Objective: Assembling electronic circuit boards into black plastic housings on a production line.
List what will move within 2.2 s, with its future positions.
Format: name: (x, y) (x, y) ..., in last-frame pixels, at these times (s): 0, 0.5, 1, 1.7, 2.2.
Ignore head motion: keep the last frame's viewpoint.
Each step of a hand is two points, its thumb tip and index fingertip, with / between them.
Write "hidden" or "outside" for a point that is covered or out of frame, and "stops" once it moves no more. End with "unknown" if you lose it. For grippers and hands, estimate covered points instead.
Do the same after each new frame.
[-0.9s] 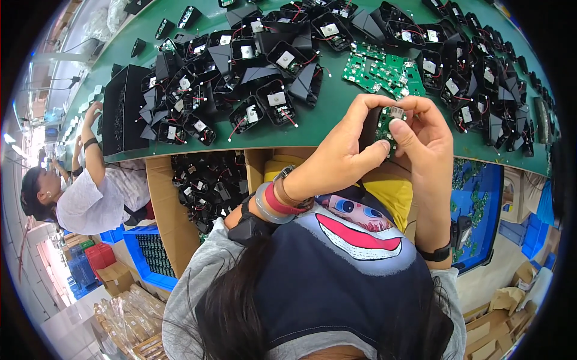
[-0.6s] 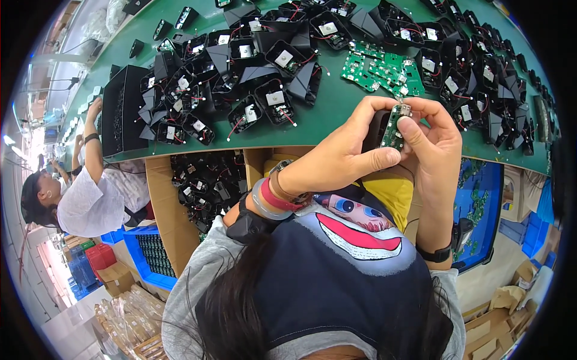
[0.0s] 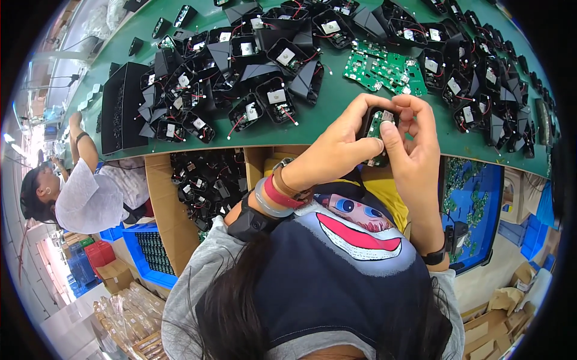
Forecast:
black plastic housing: (376, 135) (380, 143) (375, 123) (371, 11) outside
small green circuit board: (379, 135) (379, 145) (374, 121) (367, 9) outside
left hand: (385, 143)/(392, 106) (380, 142)/(395, 118) (371, 117)/(387, 84) (338, 120)/(330, 76) (338, 124)/(347, 116)
right hand: (388, 123)/(395, 103) (389, 129)/(390, 107) (376, 137)/(367, 119) (374, 14)/(366, 4) outside

